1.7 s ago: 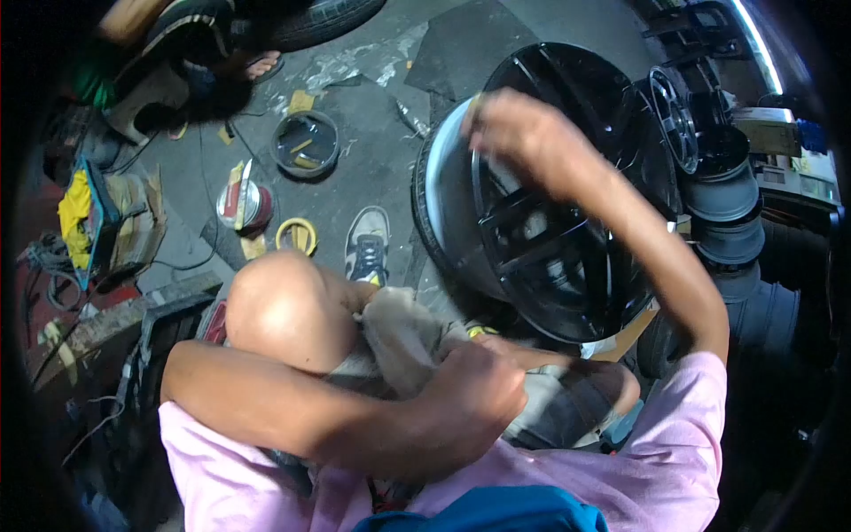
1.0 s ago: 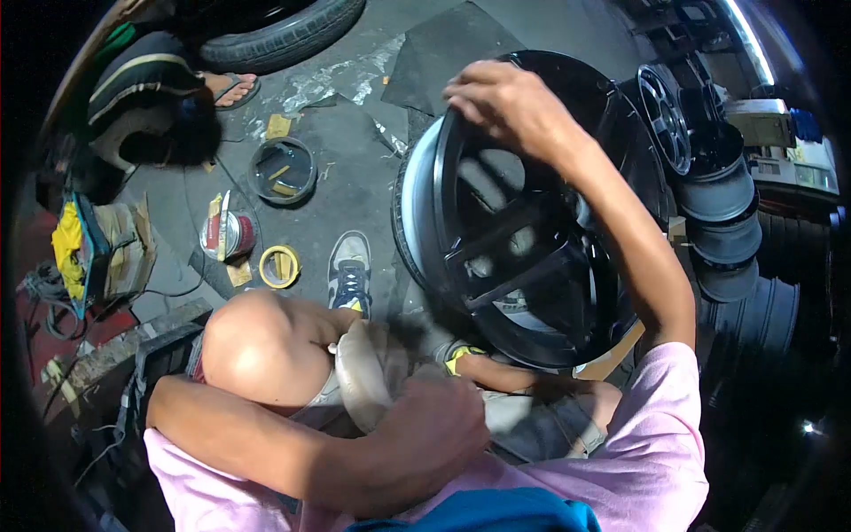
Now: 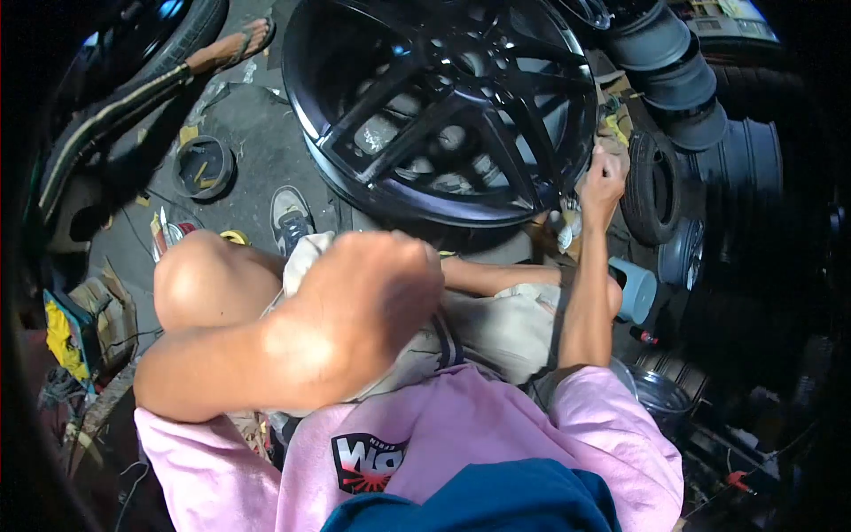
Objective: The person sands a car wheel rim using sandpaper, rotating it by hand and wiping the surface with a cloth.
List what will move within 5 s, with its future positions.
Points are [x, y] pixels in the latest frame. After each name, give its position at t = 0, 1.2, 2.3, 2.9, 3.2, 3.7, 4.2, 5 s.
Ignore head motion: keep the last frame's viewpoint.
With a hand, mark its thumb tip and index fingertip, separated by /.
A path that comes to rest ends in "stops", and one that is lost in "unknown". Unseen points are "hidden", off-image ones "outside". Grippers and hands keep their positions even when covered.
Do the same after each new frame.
beige cloth: [308, 263] [246, 109] [242, 94] [449, 186] [473, 201] [419, 143] stops
yellow-backed sandpaper piece: hidden [494, 218] hidden [530, 200] [547, 211] [539, 116] [556, 99] [575, 79]
left hand: [385, 300]/[379, 296] [231, 18]/[228, 19] outside/[236, 1] [445, 246]/[470, 185] [466, 236]/[511, 194] [400, 118]/[444, 52] [382, 154]/[393, 78] [411, 156]/[420, 80]
right hand: [598, 149]/[596, 149] [496, 241]/[496, 222] [410, 202]/[413, 191] [525, 227]/[534, 200] [545, 233]/[553, 211] [537, 141]/[543, 120] [501, 79]/[504, 66] [572, 90]/[577, 78]

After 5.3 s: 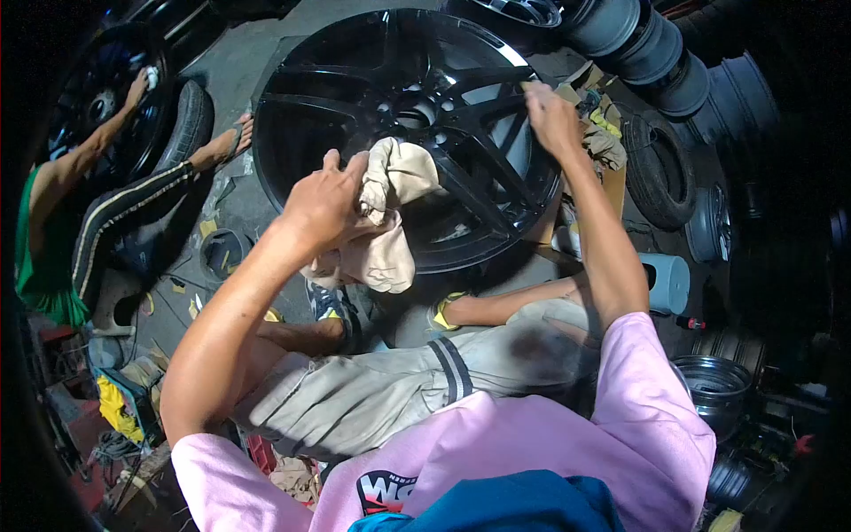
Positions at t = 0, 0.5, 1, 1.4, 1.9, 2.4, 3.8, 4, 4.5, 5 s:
beige cloth: [382, 213] [361, 221] stops
yellow-backed sandpaper piece: [529, 88] [553, 176] [439, 74] [441, 74] [417, 69] [408, 11] [374, 44] [370, 47] [374, 45] [393, 80]
left hand: [380, 231]/[359, 152] [307, 100]/[277, 80] [275, 75]/[264, 98] [284, 80]/[261, 107] [277, 76]/[261, 104] [274, 76]/[268, 107] [277, 78]/[271, 104] [277, 76]/[273, 103] [275, 76]/[267, 109] [273, 73]/[272, 101]
right hand: [532, 93]/[529, 84] [557, 196]/[559, 176] [451, 83]/[447, 71] [452, 88]/[445, 69] [431, 92]/[416, 74] [415, 14]/[416, 8] [377, 48]/[381, 44] [372, 52]/[377, 49] [383, 57]/[382, 48] [401, 92]/[399, 85]

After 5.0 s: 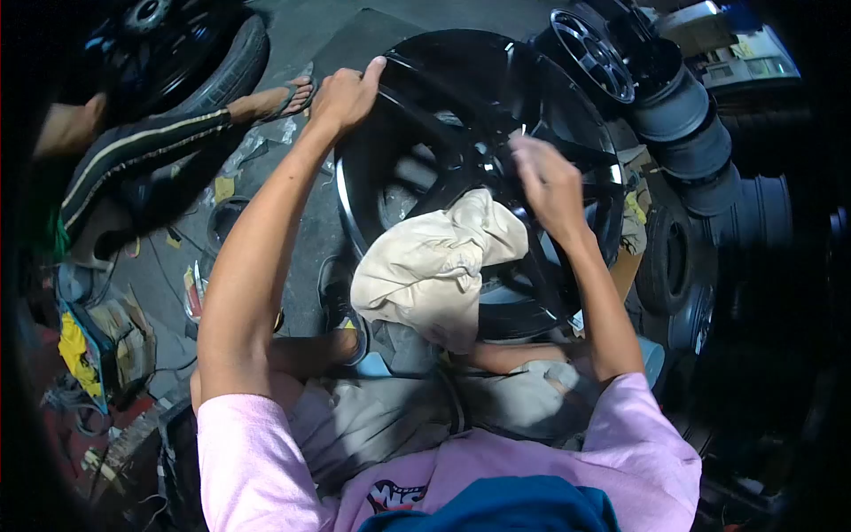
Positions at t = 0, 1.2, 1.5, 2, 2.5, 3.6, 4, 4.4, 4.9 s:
black five-spoke wheel rim: [484, 178] [481, 180] [489, 177] [486, 178] [484, 176] [506, 182] stops
beige cloth: [435, 269] [435, 269] [435, 269] [435, 269] [435, 269] [416, 77] [481, 132] [525, 198] [450, 178]
yellow-backed sandpaper piece: [516, 137] [502, 138] [467, 142] [461, 156] [481, 181] [570, 219] [639, 276] [650, 285] [638, 321]
left hand: [381, 58]/[360, 85] [369, 53]/[356, 84] [364, 45]/[356, 82] [367, 42]/[361, 79] [423, 98]/[374, 78] [402, 78]/[408, 36] [500, 152]/[501, 102] [555, 239]/[575, 211] [458, 199]/[499, 167]
right hand: [520, 154]/[517, 143] [504, 152]/[503, 137] [472, 169]/[471, 148] [460, 181]/[454, 153] [487, 206]/[483, 185] [584, 232]/[569, 226] [661, 272]/[645, 261] [654, 279]/[651, 269] [650, 292]/[641, 269]

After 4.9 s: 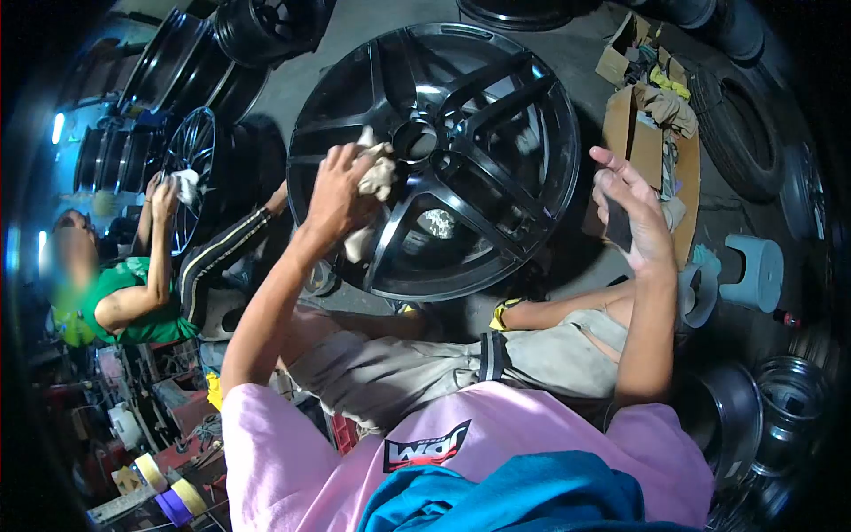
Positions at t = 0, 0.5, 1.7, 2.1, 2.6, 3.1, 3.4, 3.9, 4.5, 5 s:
black five-spoke wheel rim: [431, 153] [431, 153] [452, 165] [453, 169] [451, 164] stops
beige cloth: [368, 184] [332, 235] [319, 173] [322, 169] stops
yellow-backed sandpaper piece: [618, 223] [580, 222] [429, 177] [403, 157] [383, 153] [381, 125] [389, 123] [380, 137] [374, 152] [370, 176]
left hand: [366, 200]/[377, 159] [365, 224]/[346, 216] [313, 131]/[289, 134] [306, 116]/[294, 132] stops
right hand: [604, 177]/[593, 153] [556, 195]/[569, 185] [415, 184]/[436, 176] [399, 165]/[395, 152] [386, 173]/[377, 155] [393, 141]/[378, 123] [399, 133]/[388, 123] [393, 148]/[379, 134] [380, 167]/[374, 153] [372, 196]/[363, 175]

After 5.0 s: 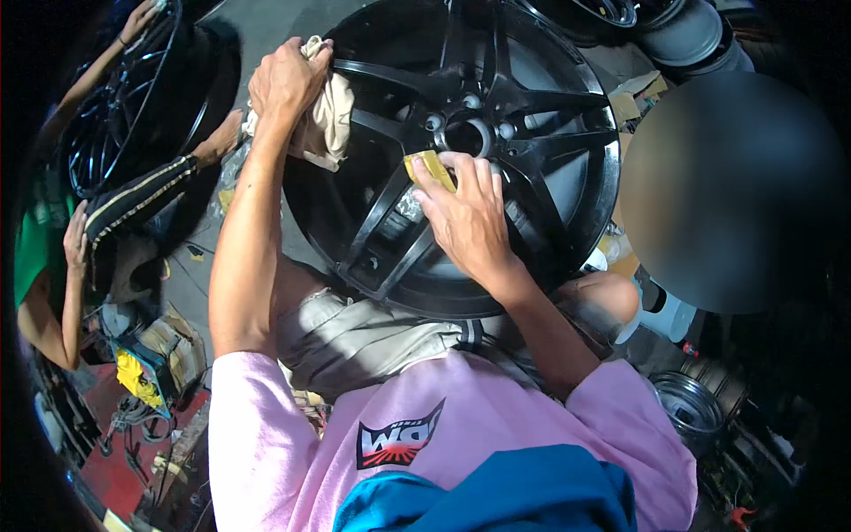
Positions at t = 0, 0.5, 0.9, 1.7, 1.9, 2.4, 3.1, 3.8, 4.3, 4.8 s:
yellow-backed sandpaper piece: [428, 169] [412, 127] [510, 151] [480, 170] [462, 163] [485, 167] [516, 151] [536, 136] [515, 143] [502, 107]
right hand: [423, 195]/[418, 164] [412, 153]/[408, 122] [511, 180]/[505, 161] [475, 189]/[477, 178] [460, 185]/[461, 169] [484, 191]/[482, 171] [494, 167]/[499, 146] [532, 154]/[534, 130] [513, 172]/[511, 149] [496, 126]/[491, 108]

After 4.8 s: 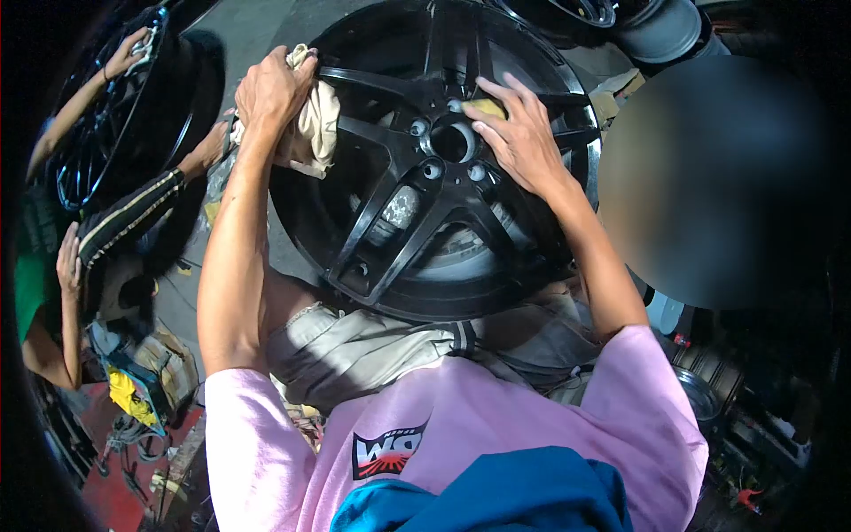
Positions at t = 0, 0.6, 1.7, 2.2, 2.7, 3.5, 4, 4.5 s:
black five-spoke wheel rim: [440, 152] [439, 151] [432, 150] [431, 151] [441, 151] [465, 171] [450, 164] [449, 166]
beige cloth: [307, 117] [313, 118] [317, 117] [317, 115] [302, 115] [484, 192] [451, 159] [442, 152]
yellow-backed sandpaper piece: [485, 110] [477, 121] [432, 138] [486, 102] [505, 132] [534, 184] hidden hidden
left hand: [314, 52]/[286, 60] [313, 58]/[288, 64] [313, 56]/[287, 63] [315, 53]/[289, 61] [300, 48]/[272, 61] [477, 245]/[486, 218] [448, 142]/[420, 118] [287, 144]/[275, 177]
right hand: [479, 130]/[474, 112] [475, 144]/[471, 129] [434, 173]/[427, 153] [484, 125]/[478, 106] [525, 201]/[528, 175] [538, 207]/[537, 180] [547, 198]/[537, 184] [549, 193]/[537, 189]

